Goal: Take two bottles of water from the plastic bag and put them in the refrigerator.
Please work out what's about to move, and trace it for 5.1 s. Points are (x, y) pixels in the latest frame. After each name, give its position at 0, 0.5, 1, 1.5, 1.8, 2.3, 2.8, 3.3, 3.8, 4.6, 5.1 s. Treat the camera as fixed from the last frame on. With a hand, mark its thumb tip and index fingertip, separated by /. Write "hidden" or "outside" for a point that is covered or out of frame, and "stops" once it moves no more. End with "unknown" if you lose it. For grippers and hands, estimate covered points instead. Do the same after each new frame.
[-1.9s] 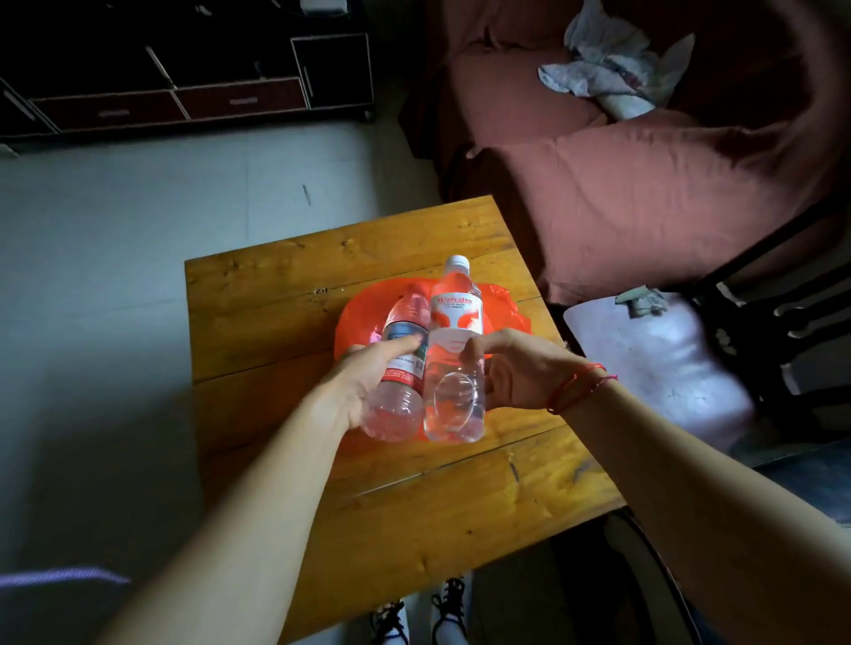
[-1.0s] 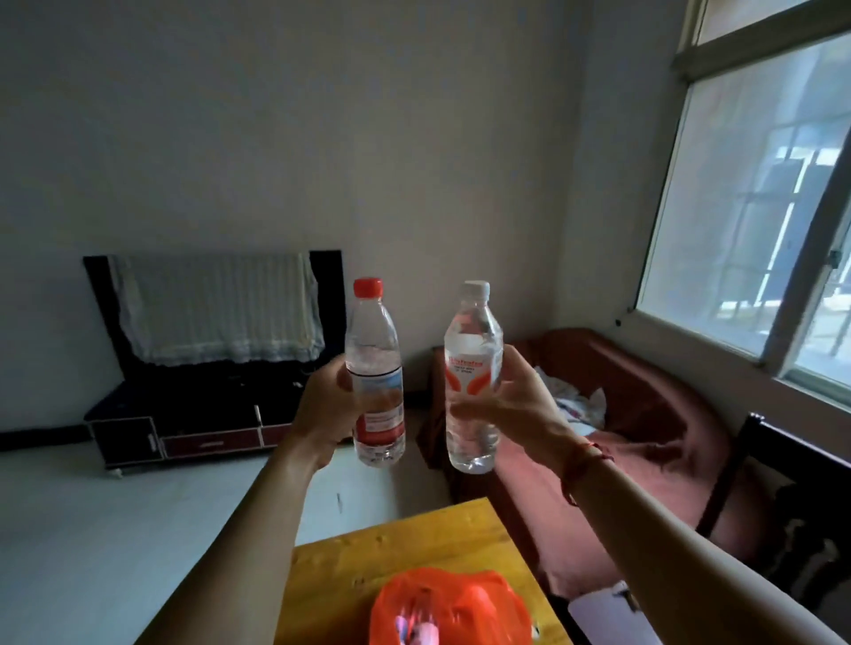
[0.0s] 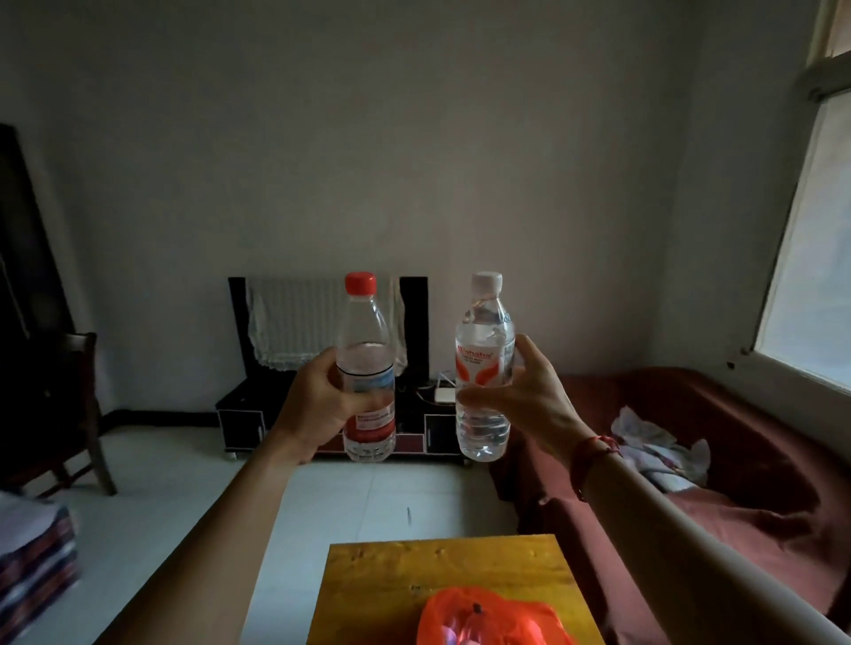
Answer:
red-capped water bottle: (366, 371) (73, 488) hidden hidden hidden hidden hidden hidden hidden hidden hidden
white-capped water bottle: (484, 370) (277, 426) hidden hidden hidden hidden hidden hidden hidden hidden hidden
left hand: (390, 398)/(377, 362) (133, 517)/(91, 459) unknown
right hand: (459, 400)/(482, 352) (249, 482)/(272, 401) unknown

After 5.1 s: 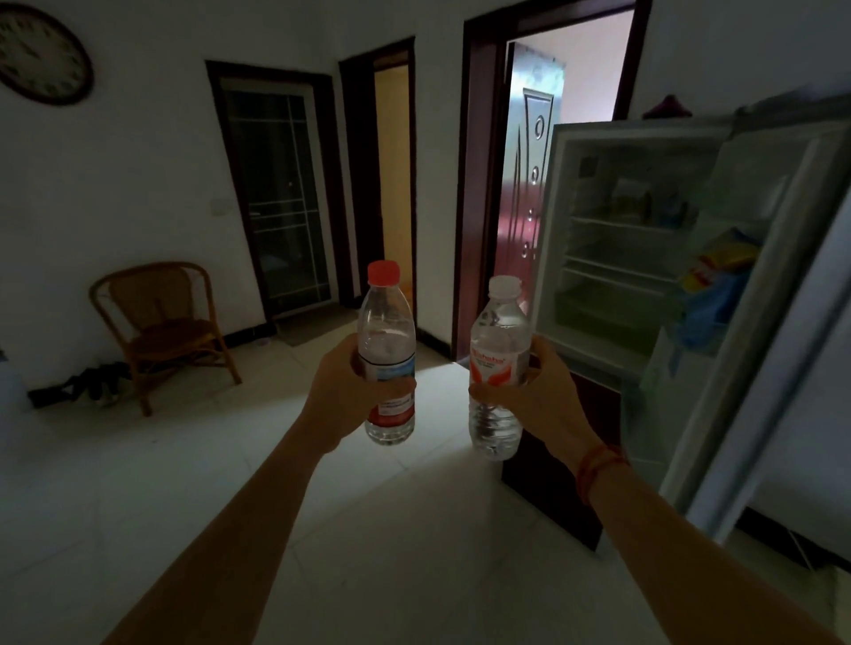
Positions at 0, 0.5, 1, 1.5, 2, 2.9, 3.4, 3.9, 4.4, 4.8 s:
red-capped water bottle: (387, 356) (396, 282) (460, 259) (549, 250) (615, 272) (643, 307) (653, 335) (656, 356) (653, 364) (654, 365)
white-capped water bottle: (499, 370) (462, 298) (505, 269) (577, 260) (612, 280) (632, 307) (645, 333) (649, 355) (647, 361) (650, 365)
left hand: (409, 379)/(392, 339) (405, 291)/(402, 276) (465, 271)/(463, 256) (549, 260)/(553, 246) (608, 282)/(622, 268) (631, 317)/(653, 301) (638, 342)/(666, 332) (640, 363)/(671, 353) (638, 374)/(669, 358) (637, 374)/(668, 364)
right hand: (470, 386)/(503, 343) (443, 305)/(469, 285) (489, 277)/(511, 261) (565, 271)/(586, 255) (604, 294)/(635, 290) (626, 326)/(663, 325) (636, 350)/(669, 355) (636, 370)/(671, 378) (634, 377)/(671, 383) (634, 379)/(673, 388)

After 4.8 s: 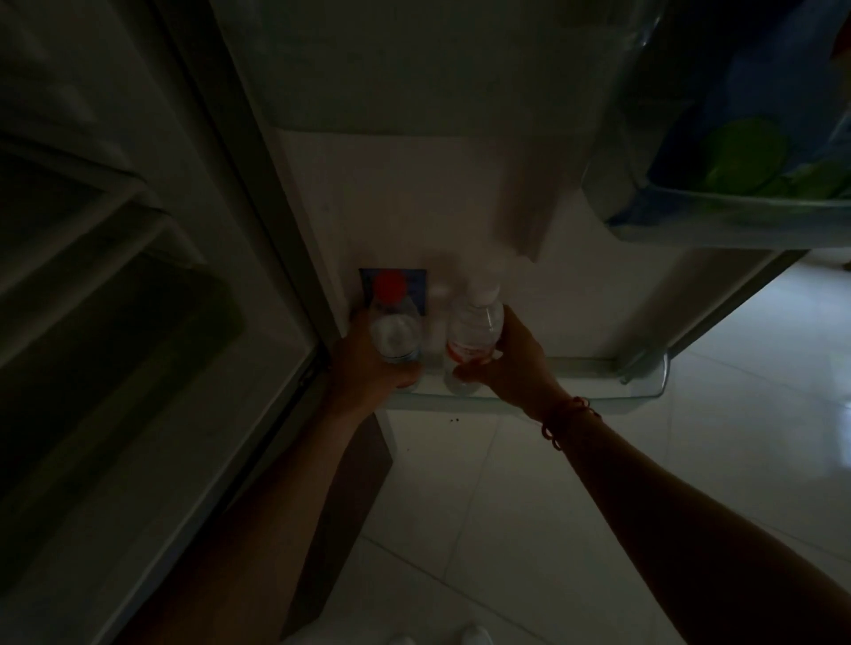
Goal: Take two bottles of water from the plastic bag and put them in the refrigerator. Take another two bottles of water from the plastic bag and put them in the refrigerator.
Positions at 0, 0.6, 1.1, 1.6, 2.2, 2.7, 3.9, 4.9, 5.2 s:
left hand: (425, 367)/(392, 309) (421, 361)/(393, 311) (403, 349)/(367, 314) (411, 394)/(350, 303) (579, 447)/(508, 327) outside/(793, 306) unknown
right hand: (452, 374)/(474, 316) (451, 374)/(474, 324) (467, 367)/(503, 313) (528, 391)/(585, 287) (664, 432)/(736, 300) outside unknown

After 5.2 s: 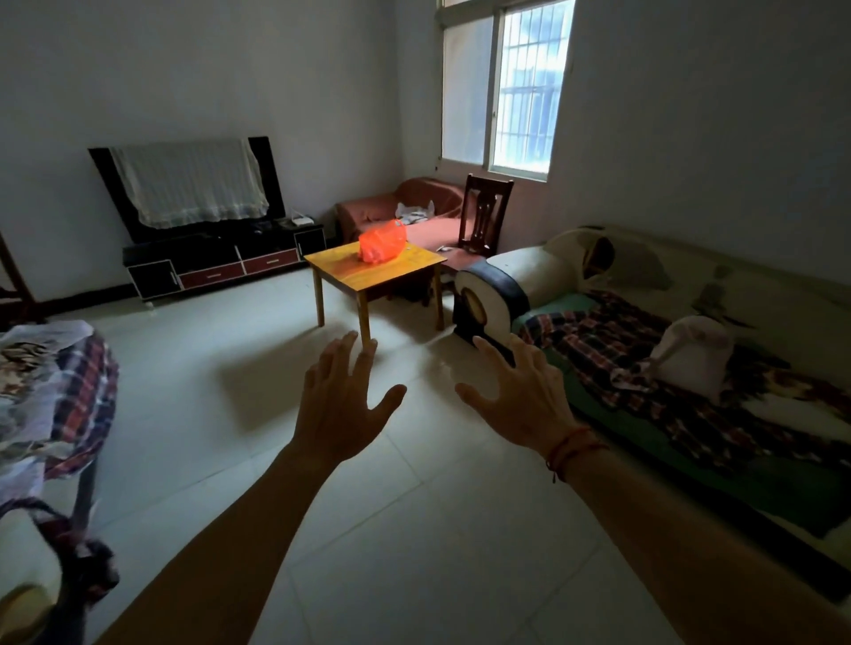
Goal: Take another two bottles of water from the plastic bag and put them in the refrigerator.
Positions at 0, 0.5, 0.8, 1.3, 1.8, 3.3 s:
left hand: (401, 388)/(371, 347) (413, 271)/(392, 253) (395, 242)/(378, 232) (399, 212)/(387, 204) (400, 193)/(389, 187) (376, 202)/(367, 204)
right hand: (460, 385)/(479, 337) (450, 268)/(460, 244) (431, 242)/(439, 227) (421, 215)/(428, 202) (420, 196)/(423, 186) (388, 211)/(387, 207)

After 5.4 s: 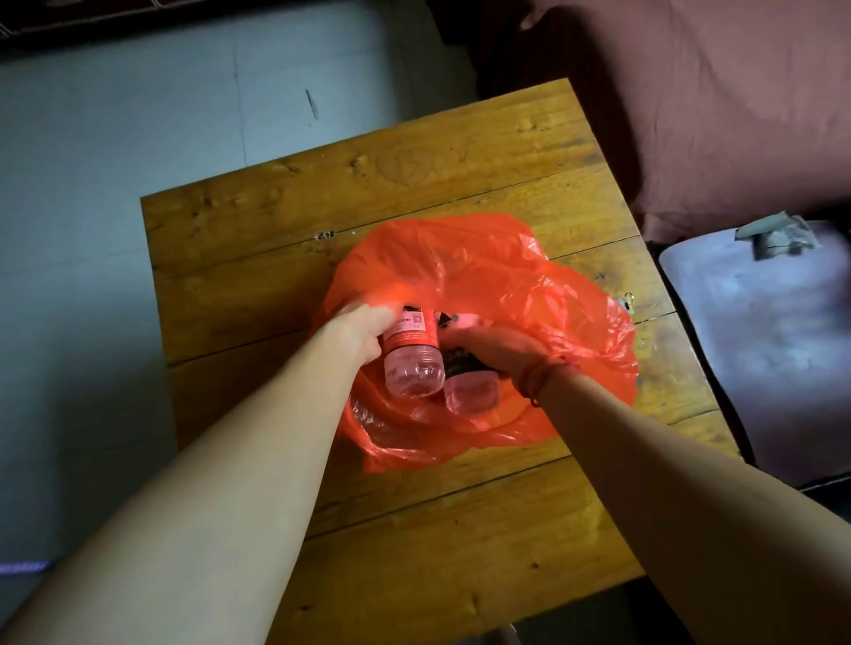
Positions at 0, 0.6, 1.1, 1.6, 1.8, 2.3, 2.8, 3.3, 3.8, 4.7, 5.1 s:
red-capped water bottle: (412, 346) (432, 379) (428, 420) (416, 448) (391, 432) hidden hidden hidden hidden hidden hidden
green-capped water bottle: (467, 363) (518, 400) (541, 452) (540, 471) (570, 485) hidden hidden hidden hidden hidden hidden
red plastic bag: (472, 332) (499, 452) (509, 585) outside outside outside outside outside outside hidden hidden
left hand: (427, 302)/(422, 306) (453, 328)/(429, 362) (462, 368)/(462, 387) (470, 429)/(433, 421) (439, 419)/(410, 398) unknown
right hand: (440, 336)/(445, 339) (492, 339)/(484, 359) (515, 338)/(486, 377) (506, 417)/(519, 427) (520, 429)/(526, 438) unknown

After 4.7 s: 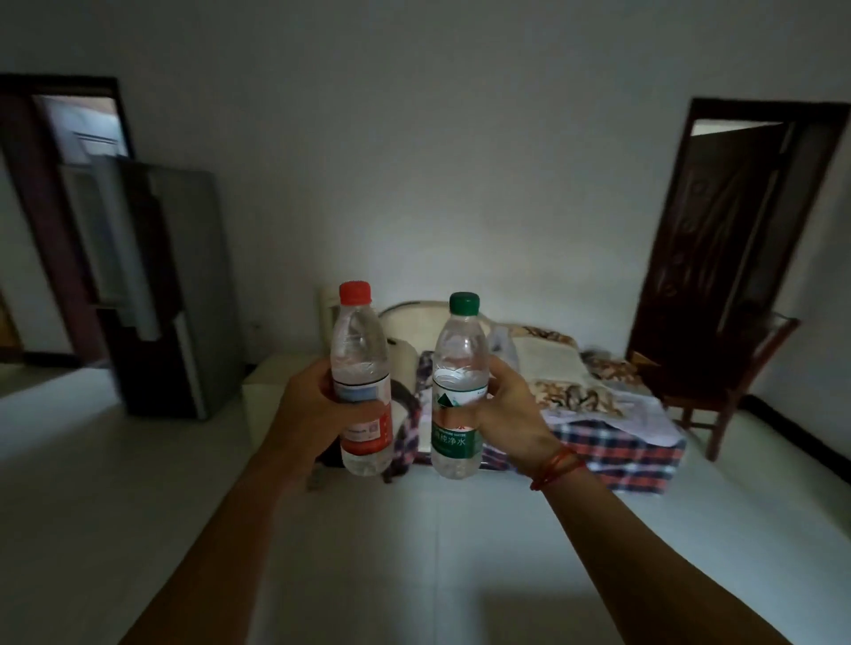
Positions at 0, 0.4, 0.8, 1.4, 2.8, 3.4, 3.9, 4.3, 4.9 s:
red-capped water bottle: (362, 383) (184, 407) (54, 447) outside outside outside outside outside outside
green-capped water bottle: (460, 388) (311, 385) (222, 393) (158, 385) outside outside outside outside (13, 246)
left hand: (381, 407)/(369, 365) (215, 435)/(198, 388) (100, 475)/(53, 419) (49, 452)/outside outside outside outside outside outside
right hand: (439, 421)/(454, 372) (285, 418)/(300, 368) (206, 439)/(209, 382) (131, 429)/(146, 374) outside outside outside outside (0, 251)/(16, 242)

